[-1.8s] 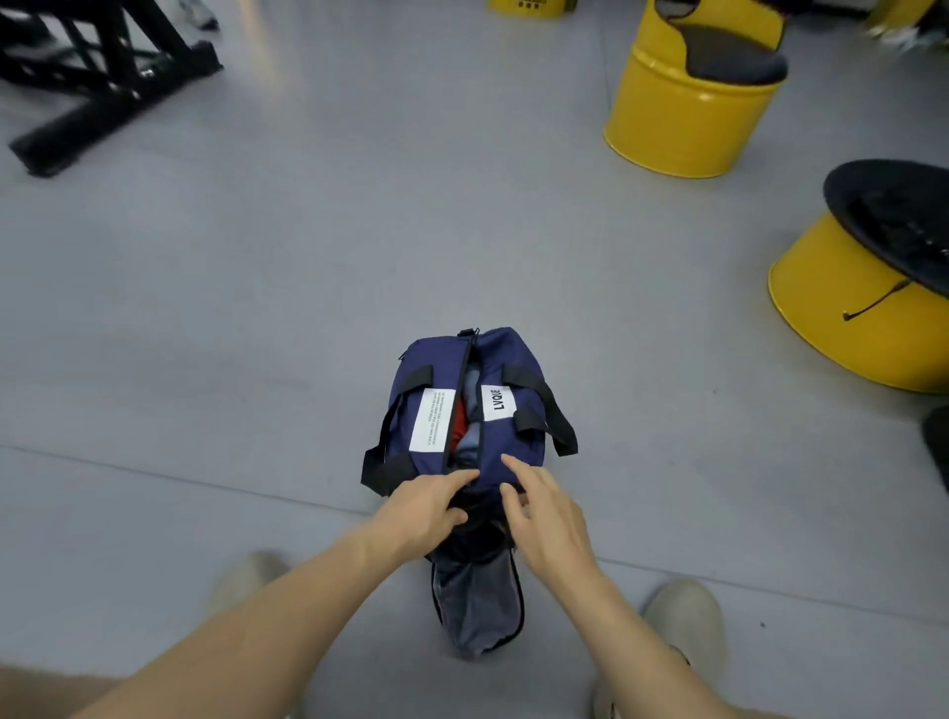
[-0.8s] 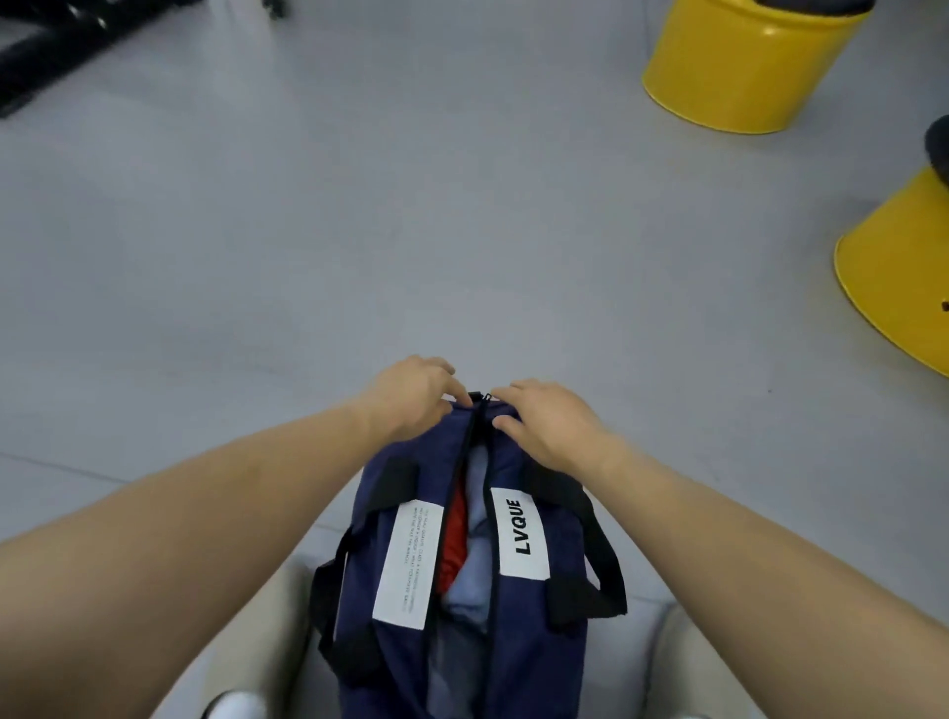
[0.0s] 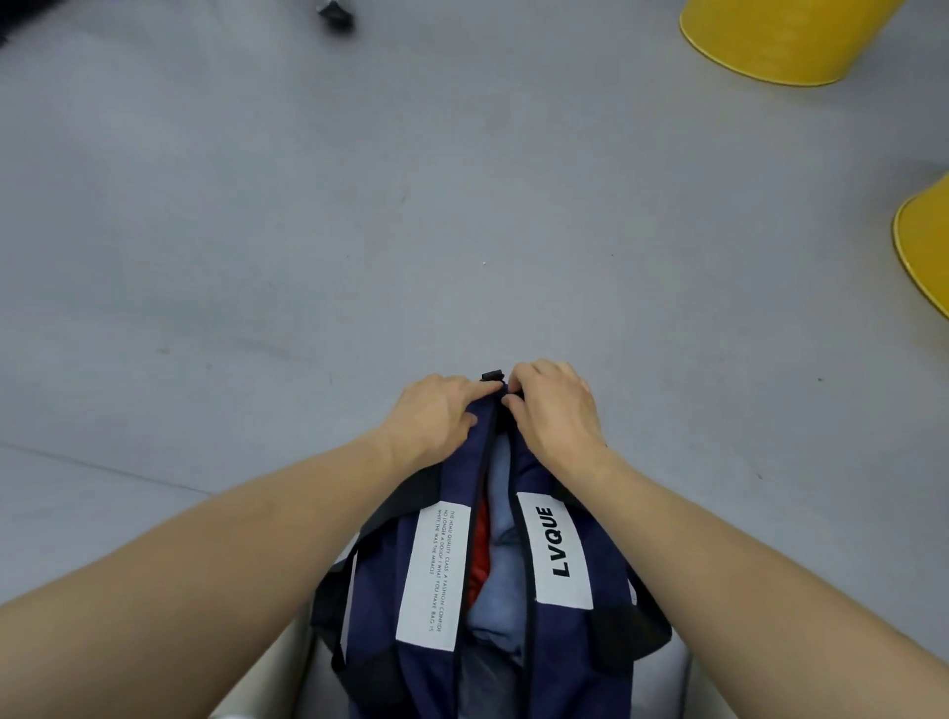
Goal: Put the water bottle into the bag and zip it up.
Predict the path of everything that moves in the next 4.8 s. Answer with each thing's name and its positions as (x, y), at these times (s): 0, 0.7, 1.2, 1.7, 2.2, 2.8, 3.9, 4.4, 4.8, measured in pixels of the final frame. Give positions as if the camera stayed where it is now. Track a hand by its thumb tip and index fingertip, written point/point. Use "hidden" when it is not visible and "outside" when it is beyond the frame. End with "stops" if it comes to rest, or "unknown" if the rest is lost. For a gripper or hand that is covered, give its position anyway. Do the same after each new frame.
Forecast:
navy duffel bag: (494, 563) (493, 565) (500, 596) (493, 606) (498, 626) (495, 666) (503, 623) (501, 632) (515, 668)
left hand: (465, 411)/(499, 376) (466, 415)/(504, 386) (449, 448)/(507, 424) (465, 468)/(497, 476) (469, 556)/(507, 528) outside/(478, 677) outside outside outside
right hand: (512, 391)/(515, 390) (516, 433)/(511, 435) (532, 470)/(519, 462) (531, 503)/(515, 493) (538, 675)/(516, 674) outside outside outside outside

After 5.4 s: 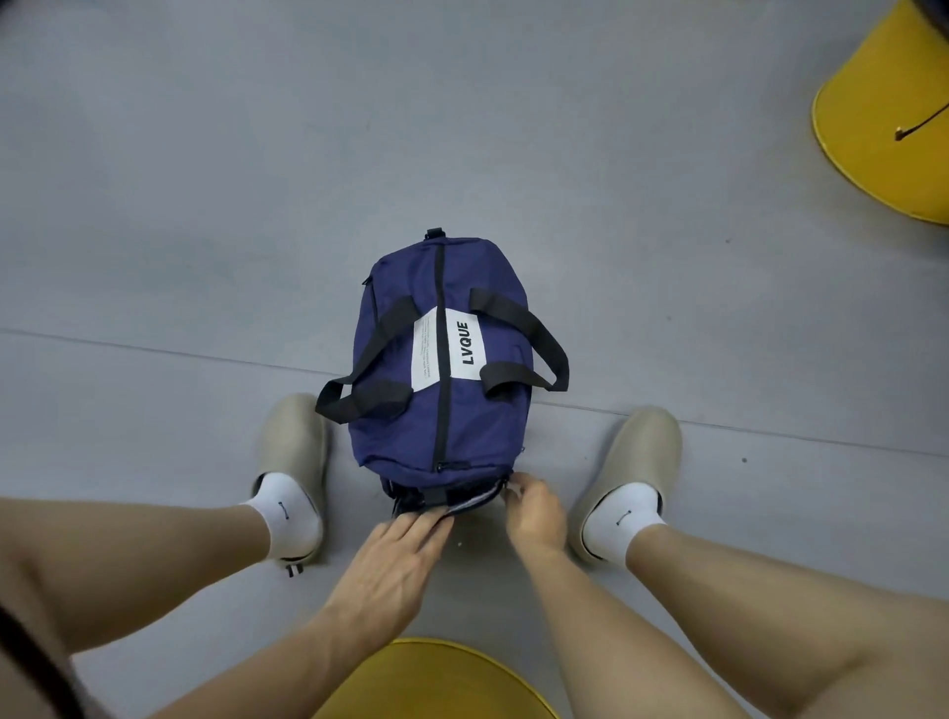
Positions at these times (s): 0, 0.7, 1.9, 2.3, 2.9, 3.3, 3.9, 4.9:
left hand: (415, 568)/(447, 527) (410, 570)/(439, 518) (475, 473)/(476, 466) (461, 470)/(460, 460) (439, 474)/(440, 469) (433, 474)/(435, 469) (392, 483)/(395, 493) (372, 492)/(375, 500)
right hand: (510, 490)/(507, 475) (506, 490)/(503, 488) (482, 472)/(475, 478) (476, 470)/(473, 455) (495, 469)/(493, 462) (452, 490)/(459, 484) (484, 494)/(492, 489) (444, 499)/(446, 490)

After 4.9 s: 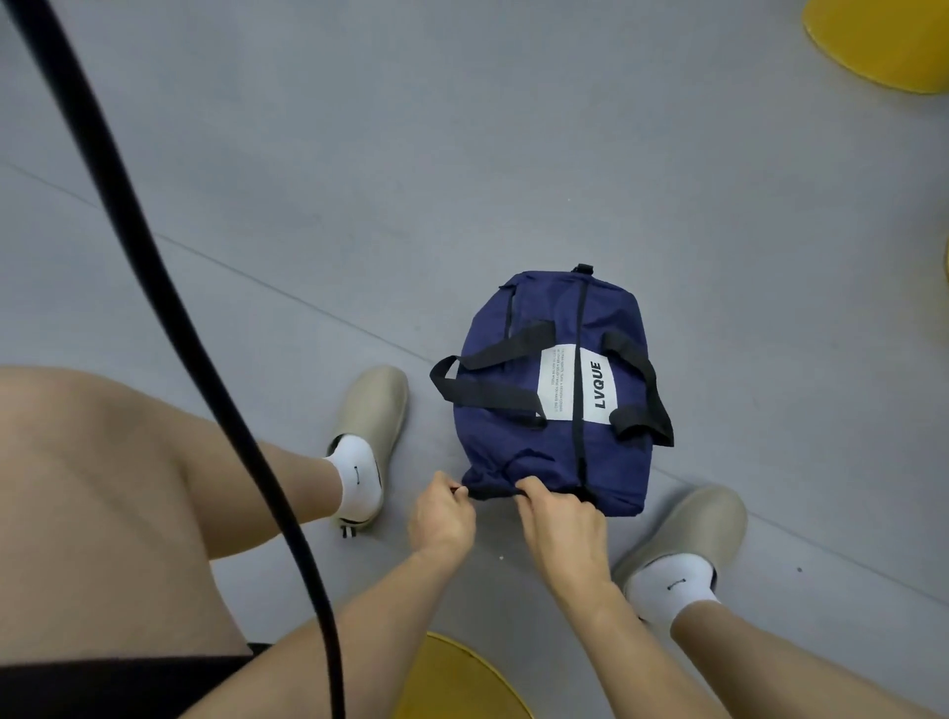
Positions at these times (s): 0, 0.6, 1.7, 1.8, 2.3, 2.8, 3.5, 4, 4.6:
navy duffel bag: (558, 390) (557, 401) (565, 396) (565, 396) (554, 397) (569, 333) (572, 308) stops
left hand: (455, 484)/(455, 492) (452, 473)/(453, 473) (539, 323)/(560, 302) (531, 298)/(551, 276) (581, 282)/(590, 271) (516, 223)/(525, 223) (456, 273)/(467, 260) (459, 334)/(483, 309) (464, 333)/(483, 324)
right hand: (527, 514)/(535, 507) (520, 544)/(530, 523) (628, 398)/(614, 373) (598, 405)/(572, 375) (568, 483)/(541, 471) (684, 412)/(660, 398) (714, 316)/(698, 287) (497, 357)/(498, 341) (473, 352)/(479, 351)

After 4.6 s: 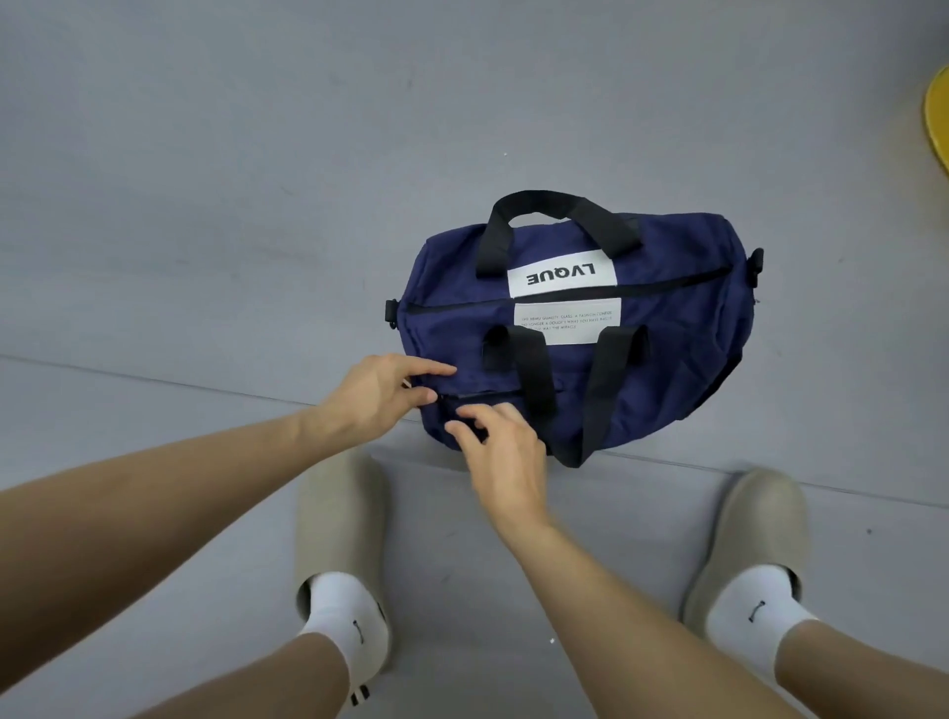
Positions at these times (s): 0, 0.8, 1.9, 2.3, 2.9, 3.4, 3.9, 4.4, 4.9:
navy duffel bag: (572, 326) (570, 326) (587, 355) (642, 416) (696, 387) (723, 395) (689, 381) (703, 383) (700, 387)
left hand: (431, 393)/(452, 372) (419, 395)/(446, 376) (426, 344)/(449, 330) (523, 502)/(532, 485) (604, 461)/(595, 468) (615, 493)/(628, 495) (601, 495)/(642, 459) (603, 497)/(670, 460) (593, 495)/(666, 459)
right hand: (451, 420)/(458, 410) (553, 400)/(549, 413) (463, 434)/(447, 467) (607, 514)/(626, 518) (751, 479)/(744, 468) (607, 541)/(624, 504) (598, 505)/(606, 501) (611, 520)/(615, 528) (678, 529)/(670, 537)

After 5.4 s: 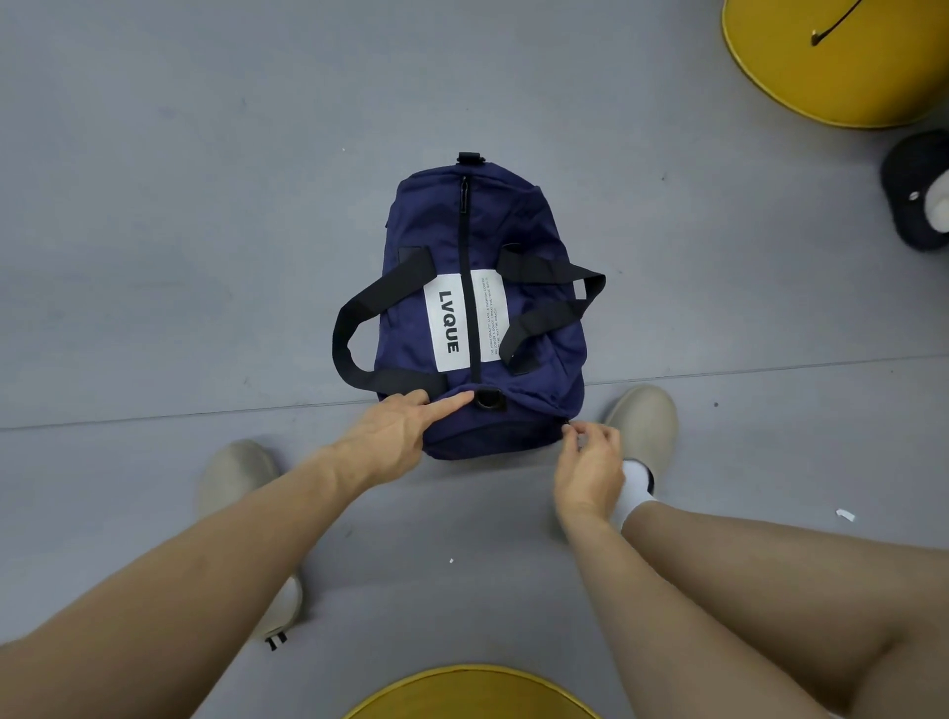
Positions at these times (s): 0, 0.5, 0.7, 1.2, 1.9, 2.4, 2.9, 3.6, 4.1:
navy duffel bag: (477, 314) (484, 315) (484, 320) (488, 313) (422, 317) stops
left hand: (416, 426)/(466, 382) (442, 374)/(467, 370) (449, 227)/(465, 183) (395, 172)/(385, 177) (280, 291)/(287, 245) (328, 344)/(353, 321) (295, 350)/(351, 347) (319, 368)/(349, 336) (319, 366)/(349, 335)
right hand: (575, 427)/(571, 432) (545, 401)/(514, 433) (496, 391)/(501, 421) (554, 394)/(551, 403) (532, 271)/(535, 277) (342, 431)/(342, 407) (332, 382)/(345, 381) (322, 393)/(326, 406) (403, 399)/(405, 416)

